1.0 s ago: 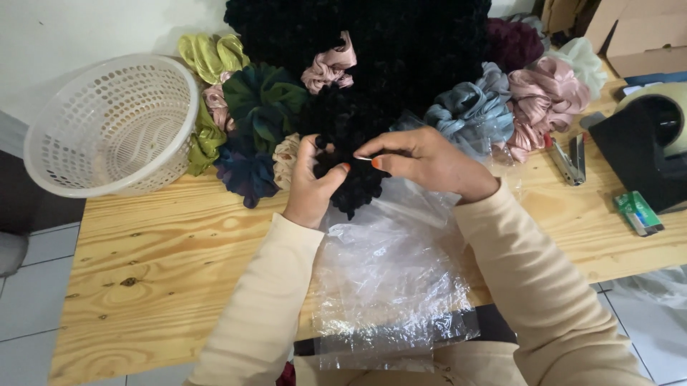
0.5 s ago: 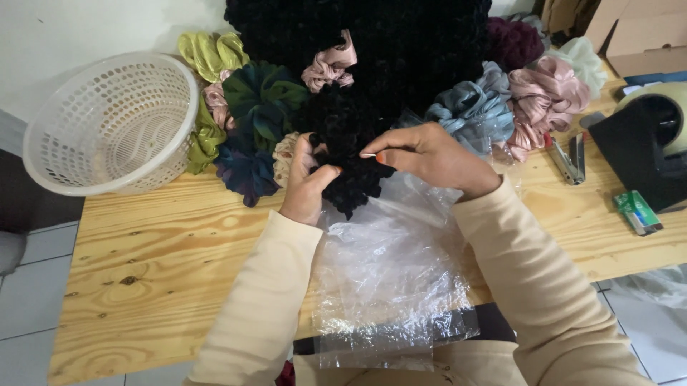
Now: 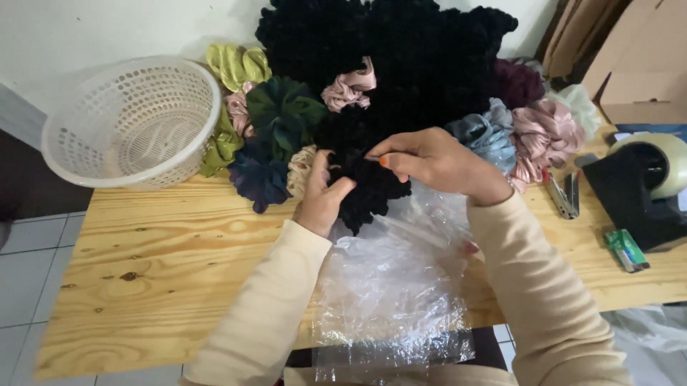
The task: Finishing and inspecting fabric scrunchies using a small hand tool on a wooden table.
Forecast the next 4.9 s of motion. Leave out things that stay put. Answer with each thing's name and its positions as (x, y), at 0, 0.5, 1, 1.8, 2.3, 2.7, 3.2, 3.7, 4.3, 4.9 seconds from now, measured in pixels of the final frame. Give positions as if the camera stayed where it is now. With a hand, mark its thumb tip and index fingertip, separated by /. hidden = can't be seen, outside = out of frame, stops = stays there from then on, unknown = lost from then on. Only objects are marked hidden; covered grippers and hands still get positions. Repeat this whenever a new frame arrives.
small metal thread snips: (378, 159) (370, 167) (377, 169) (370, 154) (367, 154) (367, 161) (377, 145) (374, 170) (377, 151) (381, 148)
left hand: (354, 181)/(345, 158) (344, 162)/(340, 159) (360, 167)/(341, 156) (339, 164)/(328, 158) (339, 168)/(322, 156) (335, 160)/(323, 152) (344, 174)/(331, 153) (344, 167)/(327, 157) (351, 182)/(331, 160) (355, 185)/(339, 161)
right hand: (385, 159)/(366, 156) (378, 165)/(359, 167) (381, 170)/(363, 169) (374, 156)/(355, 150) (372, 154)/(348, 147) (370, 161)/(349, 154) (385, 147)/(366, 140) (381, 171)/(356, 165) (382, 156)/(365, 149) (389, 151)/(371, 145)

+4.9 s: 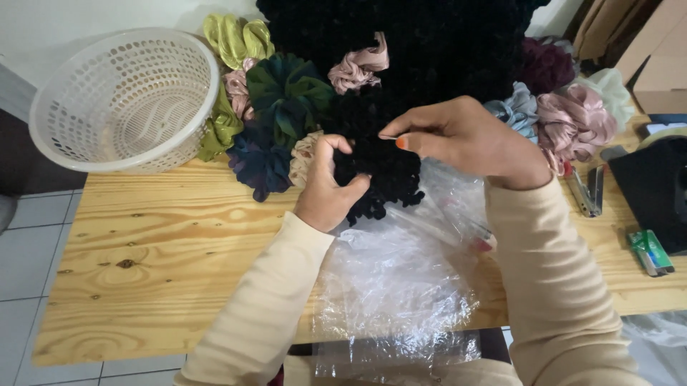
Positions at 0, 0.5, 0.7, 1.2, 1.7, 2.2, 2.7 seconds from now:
left hand: (363, 175)/(346, 148) (367, 174)/(364, 153) (357, 157)/(358, 152) (352, 158)/(337, 155) (356, 163)/(338, 154) (360, 165)/(342, 154) (367, 167)/(351, 152)
right hand: (403, 141)/(382, 134) (394, 148)/(373, 147) (392, 146)/(373, 140) (403, 143)/(379, 129) (404, 143)/(379, 131) (387, 140)/(381, 131) (376, 144)/(372, 136)

